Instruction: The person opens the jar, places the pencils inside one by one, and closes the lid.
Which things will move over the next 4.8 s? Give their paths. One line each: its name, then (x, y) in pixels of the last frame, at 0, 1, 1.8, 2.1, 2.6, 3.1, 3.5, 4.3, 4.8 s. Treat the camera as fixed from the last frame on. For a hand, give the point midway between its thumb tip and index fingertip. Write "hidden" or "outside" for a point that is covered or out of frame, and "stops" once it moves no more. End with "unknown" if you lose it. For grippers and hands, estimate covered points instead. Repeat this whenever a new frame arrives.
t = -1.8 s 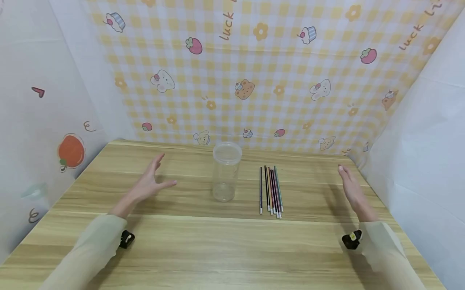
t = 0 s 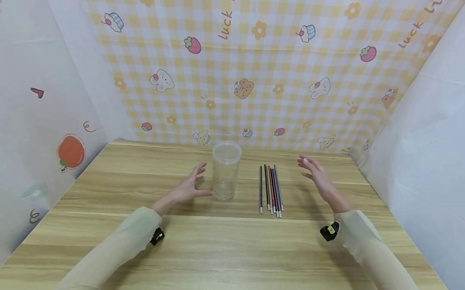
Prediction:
left hand: (206, 177) (217, 179) (221, 178) stops
right hand: (302, 158) (273, 154) (251, 147) (240, 146) (224, 149) (220, 151) (219, 152) (216, 152) (223, 150)

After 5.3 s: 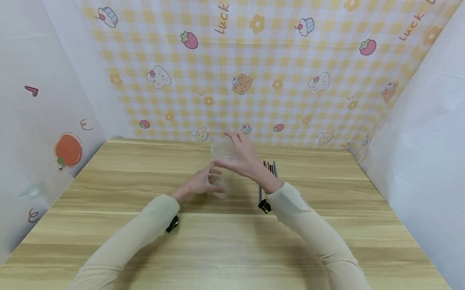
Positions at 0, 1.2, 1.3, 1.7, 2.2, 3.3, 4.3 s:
clear plastic jar lid: (225, 147) (225, 148) (225, 148) (225, 148) (225, 148) (226, 147) (252, 133)
right hand: (216, 146) (217, 146) (216, 147) (218, 147) (215, 146) (217, 146) (248, 123)

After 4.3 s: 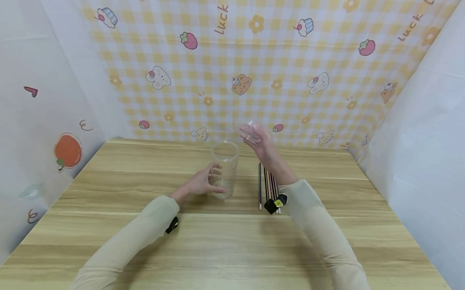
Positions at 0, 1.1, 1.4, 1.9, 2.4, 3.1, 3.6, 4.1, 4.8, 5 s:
clear plastic jar lid: (251, 133) (293, 156) (307, 167) (314, 180) (312, 185) stops
right hand: (248, 124) (292, 145) (304, 158) (312, 174) (313, 180) (322, 177) (324, 175) (311, 168) (288, 174) (286, 173)

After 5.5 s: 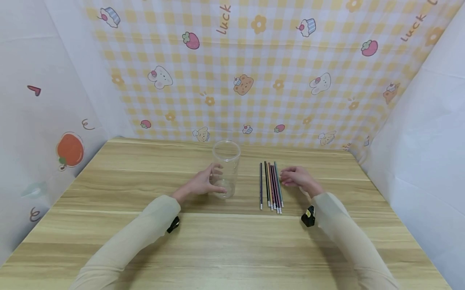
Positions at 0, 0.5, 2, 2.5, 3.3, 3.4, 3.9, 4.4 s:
teal pencil: (279, 184) (279, 184) (286, 179) (290, 157) (286, 152) (286, 151) (288, 140) (293, 129)
right hand: (280, 174) (276, 175) (282, 168) (292, 146) (293, 140) (293, 139) (297, 130) (308, 119)

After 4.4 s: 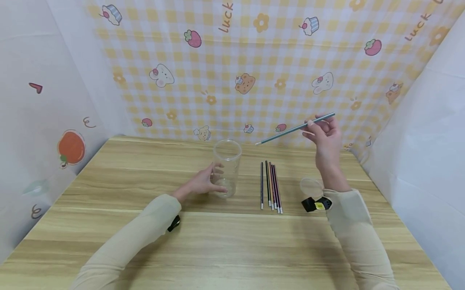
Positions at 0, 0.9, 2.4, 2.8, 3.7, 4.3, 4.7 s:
teal pencil: (295, 129) (248, 144) (234, 165) (231, 168) (225, 169) stops
right hand: (310, 118) (259, 130) (234, 135) (229, 141) (243, 133) (261, 146) (263, 154)

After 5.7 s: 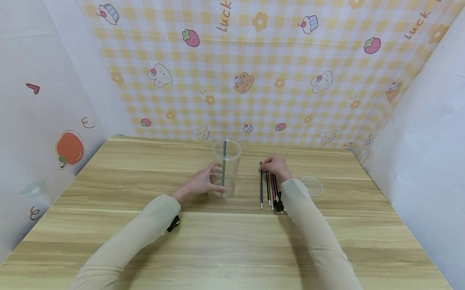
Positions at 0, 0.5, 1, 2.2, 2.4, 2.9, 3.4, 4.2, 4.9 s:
dark blue pencil: (262, 185) (260, 185) (262, 186) (258, 176) (258, 171) (262, 159) (267, 144) (277, 115) (247, 133)
right hand: (260, 168) (256, 171) (258, 173) (258, 156) (260, 152) (263, 140) (269, 124) (291, 95) (254, 114)

